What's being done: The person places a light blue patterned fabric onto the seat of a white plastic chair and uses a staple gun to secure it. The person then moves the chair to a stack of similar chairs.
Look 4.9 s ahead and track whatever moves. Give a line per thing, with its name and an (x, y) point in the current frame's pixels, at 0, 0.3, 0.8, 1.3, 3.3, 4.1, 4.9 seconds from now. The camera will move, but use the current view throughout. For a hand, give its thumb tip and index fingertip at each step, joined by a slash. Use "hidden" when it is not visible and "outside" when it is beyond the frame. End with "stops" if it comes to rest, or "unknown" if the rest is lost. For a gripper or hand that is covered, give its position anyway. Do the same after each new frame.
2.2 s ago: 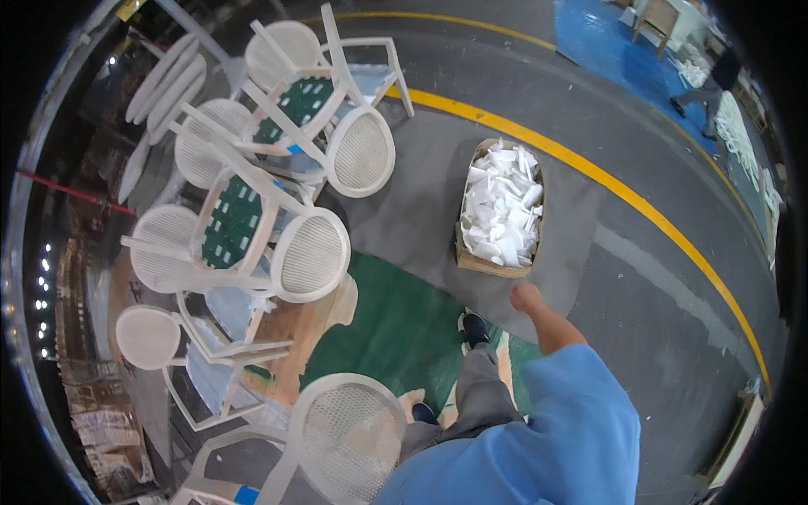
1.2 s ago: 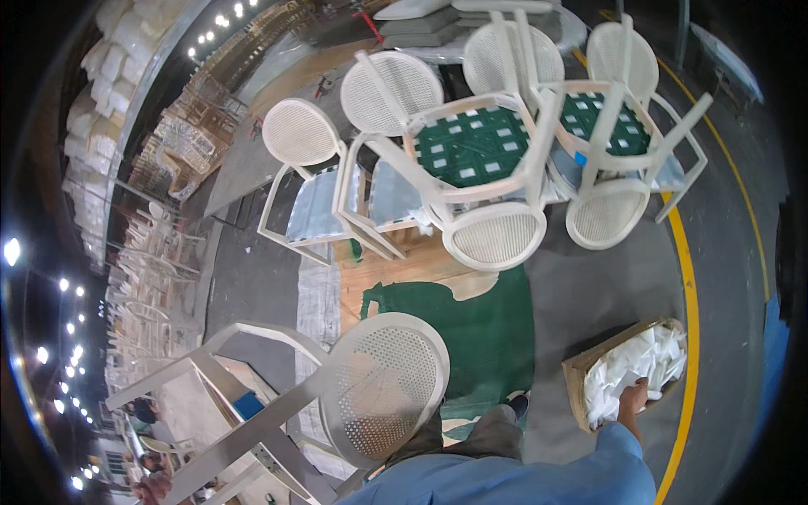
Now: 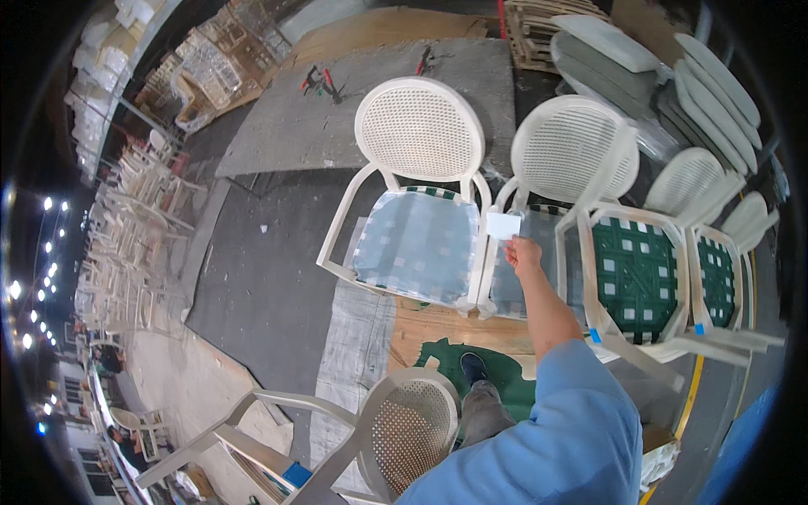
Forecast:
white cane-back armchair with green webbing: (322, 457) (315, 440) (289, 460) (264, 478) (411, 298) (425, 286) (431, 268)
small white foam pad: (504, 225) (489, 209) (485, 213) (485, 213) hidden hidden hidden
left hand: outside outside outside outside (277, 389)/(277, 383) (303, 355)/(298, 354) (314, 325)/(312, 324)
right hand: (512, 234)/(511, 237) (499, 213)/(502, 220) (396, 318)/(391, 298) (320, 503)/(315, 487) (472, 429)/(500, 420) (484, 398)/(510, 386) (494, 365)/(514, 354)

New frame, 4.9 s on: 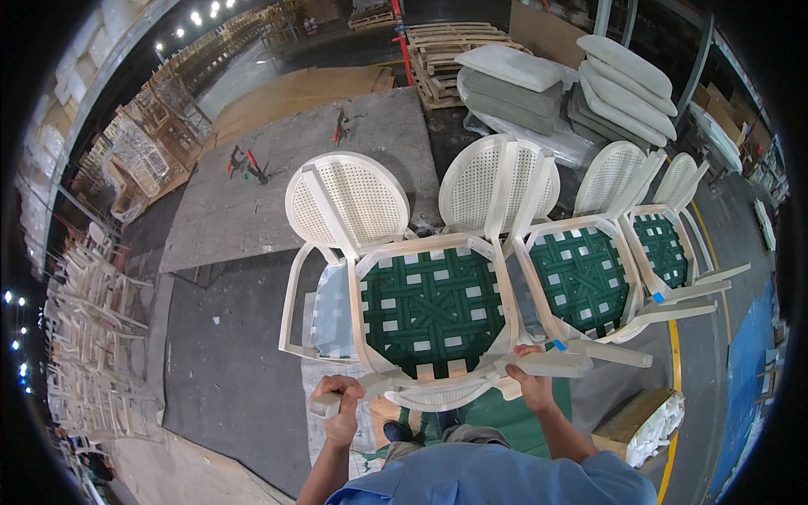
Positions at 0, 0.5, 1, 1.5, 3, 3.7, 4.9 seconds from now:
left hand: (355, 388)/(349, 388) (357, 383)/(353, 382) (360, 390)/(357, 390) (347, 384)/(347, 384) (610, 488)/(603, 487) (590, 475)/(578, 476) (638, 449)/(631, 448)
right hand: (509, 371)/(522, 355) (504, 364)/(518, 349) (501, 370)/(514, 355) (497, 377)/(516, 353) (655, 450)/(656, 445) (650, 457)/(646, 456) (651, 433)/(647, 435)

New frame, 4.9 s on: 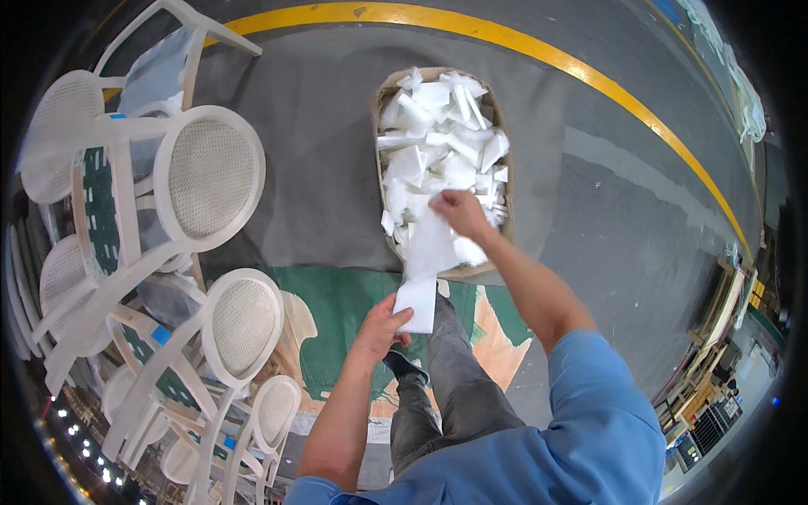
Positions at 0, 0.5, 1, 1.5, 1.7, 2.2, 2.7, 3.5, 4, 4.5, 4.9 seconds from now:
small white foam pad: (415, 304) (409, 339) (390, 425) (356, 472) (332, 461) (266, 418) (257, 418) stops
small white foam pad: hidden hidden (485, 214) (307, 409) (272, 413) (239, 385) (234, 383) (235, 378) (233, 377) (230, 380) (225, 372)
left hand: (413, 310)/(414, 296) (397, 340)/(394, 326) (374, 417)/(378, 414) (336, 465)/(336, 460) (312, 459)/(307, 454) (249, 415)/(243, 416) (239, 416)/(238, 417) stops
right hand: (436, 202)/(442, 198) (500, 189)/(501, 180) (491, 212)/(490, 208) (315, 411)/(316, 408) (279, 416)/(283, 413) (247, 387)/(250, 384) (240, 385)/(240, 381) (240, 382)/(239, 375) (238, 378)/(238, 375) (235, 387)/(238, 387) (238, 379)/(239, 374)

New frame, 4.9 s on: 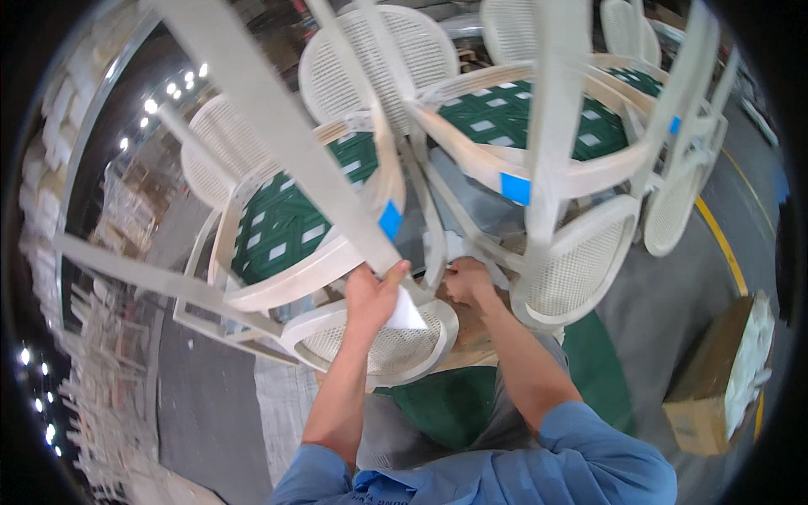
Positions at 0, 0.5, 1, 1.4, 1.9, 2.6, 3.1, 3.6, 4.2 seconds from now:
white cane-back armchair with green webbing: (309, 222) (291, 245) (257, 282) (269, 292) (249, 310) (222, 336) (223, 338) (220, 330) (201, 328)
small white foam pad: (405, 312) (397, 349) (303, 373) (338, 388) (380, 402) (390, 399) (240, 350) (263, 317) (267, 326)
left hand: (405, 264)/(390, 261) (375, 310)/(368, 306) (279, 375)/(283, 369) (337, 351)/(335, 349) (367, 382)/(368, 381) (384, 404)/(380, 403) (247, 353)/(237, 349) (269, 318)/(268, 311) (284, 370)/(275, 362)
right hand: (444, 270)/(449, 274) (387, 276)/(389, 277) (143, 281)/(135, 220) (132, 265)/(135, 240) unknown

